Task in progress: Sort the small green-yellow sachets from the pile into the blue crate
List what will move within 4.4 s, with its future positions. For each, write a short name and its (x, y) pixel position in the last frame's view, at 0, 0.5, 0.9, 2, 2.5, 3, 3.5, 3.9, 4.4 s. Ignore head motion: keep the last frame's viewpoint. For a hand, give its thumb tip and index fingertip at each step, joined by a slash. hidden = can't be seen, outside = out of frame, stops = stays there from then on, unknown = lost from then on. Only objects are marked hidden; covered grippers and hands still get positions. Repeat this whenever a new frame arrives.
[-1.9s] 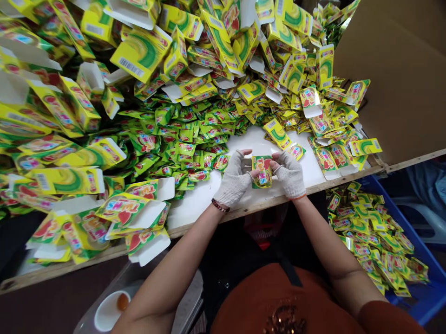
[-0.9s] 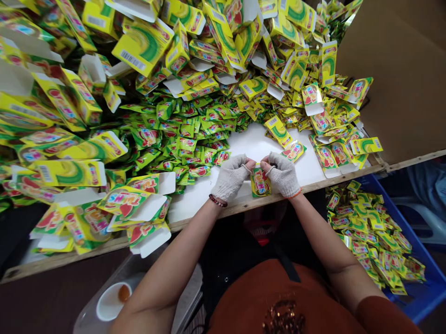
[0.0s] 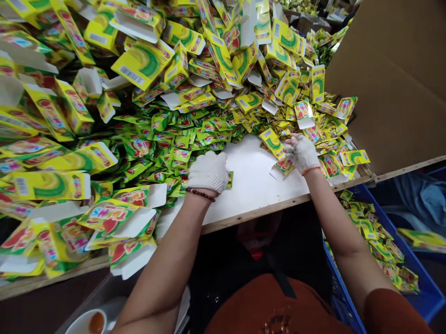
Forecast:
small yellow-green carton: (272, 143) (272, 143) (272, 143) (272, 143) (272, 143) (272, 143) (278, 144) (267, 161) (260, 174)
bunch of green and yellow sachets: hidden (289, 133) (257, 166) (254, 176) (257, 174) (267, 168) (293, 156) (284, 160) (276, 166)
left hand: (223, 166)/(224, 163) (227, 165)/(226, 161) (241, 163)/(240, 157) (249, 165)/(246, 170) (260, 173)/(255, 170) (272, 167)/(268, 163) (270, 151)/(275, 144) (268, 159)/(269, 152) (257, 180)/(256, 162)
right hand: (291, 134)/(294, 137) (289, 131)/(291, 131) (260, 159)/(261, 162) (254, 174)/(258, 177) (257, 168)/(258, 173) (265, 164)/(269, 160) (293, 149)/(293, 151) (284, 154)/(285, 155) (277, 161)/(278, 164)

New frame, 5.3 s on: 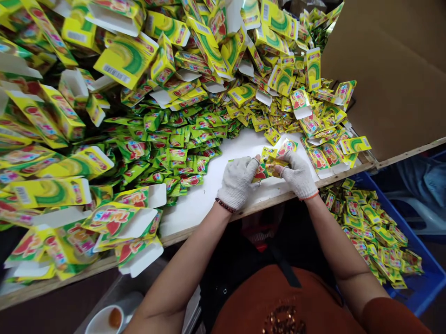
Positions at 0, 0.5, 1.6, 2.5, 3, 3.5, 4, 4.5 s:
small yellow-green carton: (258, 171) (261, 173) (259, 172) (255, 189) (254, 190) (283, 185) hidden hidden
bunch of green and yellow sachets: hidden hidden hidden hidden hidden hidden (265, 154) (255, 150)
small green sachet: (232, 162) (232, 162) (232, 162) (232, 162) (232, 162) (232, 162) (243, 157) (245, 147)
left hand: (257, 178)/(258, 156) (258, 180)/(263, 159) (263, 178)/(260, 156) (249, 177)/(248, 171) (247, 176)/(248, 178) (238, 171)/(239, 164) (245, 160)/(243, 158) (252, 151)/(249, 150)
right hand: (274, 167)/(273, 161) (271, 164)/(270, 168) (259, 171)/(260, 178) (255, 169)/(255, 168) (253, 172)/(258, 176) (295, 161)/(284, 166) (267, 155)/(265, 147) (257, 144)/(260, 148)

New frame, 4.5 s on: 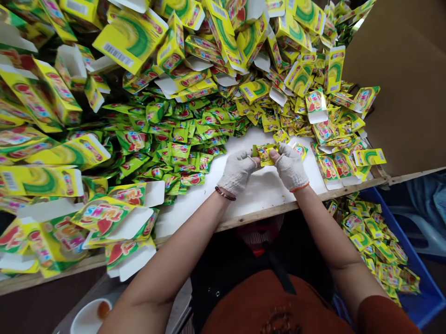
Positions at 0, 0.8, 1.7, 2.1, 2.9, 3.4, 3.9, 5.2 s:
small yellow-green carton: (299, 151) (299, 151) (308, 153) (279, 169) (269, 180) (268, 177) (266, 166) (252, 197)
bunch of green and yellow sachets: (265, 155) (265, 157) (331, 161) (315, 168) (284, 174) (279, 177) hidden hidden
left hand: (262, 156)/(258, 153) (262, 152)/(252, 152) (299, 161)/(305, 163) (277, 176)/(279, 166) (266, 184)/(268, 171) (268, 181)/(267, 164) (262, 173)/(259, 155) (249, 178)/(250, 183)
right hand: (269, 149)/(270, 152) (266, 152)/(272, 154) (342, 155)/(339, 157) (321, 161)/(318, 163) (281, 171)/(282, 174) (278, 173)/(276, 170) (273, 175)/(275, 158) (258, 176)/(258, 180)

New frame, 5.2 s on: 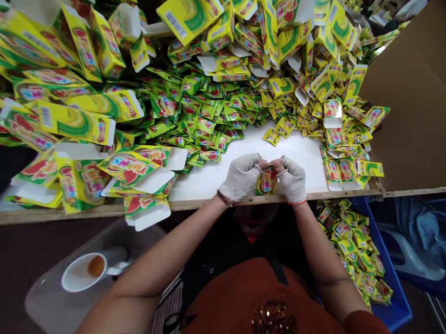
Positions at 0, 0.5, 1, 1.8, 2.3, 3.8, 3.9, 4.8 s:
small yellow-green carton: (266, 180) (267, 182) (425, 267) hidden hidden hidden hidden hidden
small yellow-green carton: (129, 167) (129, 167) (129, 167) (129, 167) (129, 167) (153, 158) (197, 149) (266, 163)
bunch of green and yellow sachets: hidden hidden hidden (280, 143) (277, 150) (272, 161) (276, 160) (278, 159)
left hand: (266, 162)/(264, 168) (267, 175)/(265, 180) (250, 124)/(253, 113) (259, 131)/(256, 133) (277, 141)/(269, 142) (156, 166)/(161, 147) (195, 164)/(197, 144) (261, 168)/(267, 157)
right hand: (274, 162)/(271, 167) (271, 173)/(269, 174) (312, 143)/(300, 148) (281, 145)/(285, 142) (281, 150)/(284, 147) (275, 158)/(275, 152) (279, 156)/(278, 151) (278, 161)/(276, 159)

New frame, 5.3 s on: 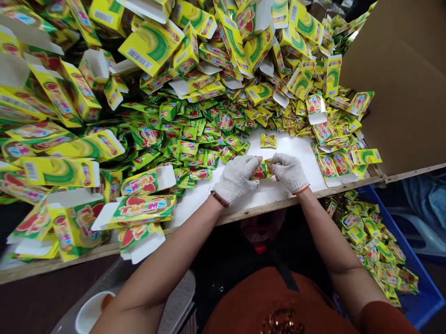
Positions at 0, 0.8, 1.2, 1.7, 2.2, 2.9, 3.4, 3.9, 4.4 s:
small yellow-green carton: (259, 171) (261, 176) (252, 190) (247, 195) (250, 198) hidden hidden hidden hidden
small yellow-green carton: (144, 182) (144, 182) (144, 182) (144, 182) (144, 182) (144, 182) (144, 182) (144, 182) (194, 177)
bunch of green and yellow sachets: hidden hidden hidden hidden hidden (266, 140) (267, 151) (264, 154) (260, 161)
left hand: (256, 177)/(261, 159) (263, 172)/(264, 165) (252, 182)/(248, 175) (244, 175)/(244, 182) (249, 190)/(251, 191) (233, 144)/(233, 135) (241, 139)/(239, 130) (264, 157)/(259, 161) (201, 177)/(201, 161)
right hand: (270, 165)/(272, 170) (265, 174)/(266, 178) (258, 177)/(257, 177) (252, 174)/(251, 177) (257, 190)/(252, 187) (267, 137)/(267, 139) (267, 152)/(270, 146) (263, 151)/(266, 154) (258, 162)/(260, 154)

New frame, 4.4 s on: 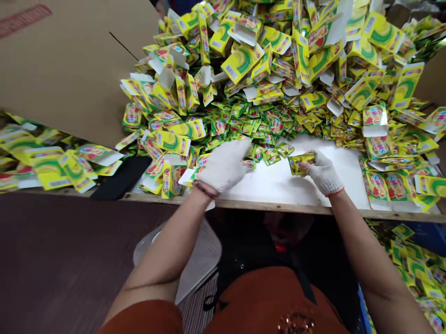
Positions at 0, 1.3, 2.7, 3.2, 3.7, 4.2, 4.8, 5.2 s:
small yellow-green carton: (244, 164) (286, 167) (294, 172) (295, 174) (290, 187) (288, 188) (289, 192) outside
left hand: (250, 165)/(253, 152) (288, 171)/(287, 160) (294, 175)/(296, 162) (298, 178)/(302, 158) (289, 178)/(285, 180) (289, 172)/(286, 176) (290, 186)/(289, 188) (273, 153)/(272, 148)
right hand: (299, 163)/(302, 157) (304, 162)/(307, 162) (306, 173)/(304, 177) (300, 180)/(294, 180) (296, 178)/(298, 180) (295, 173)/(294, 177) (293, 187)/(288, 185) (346, 147)/(326, 161)

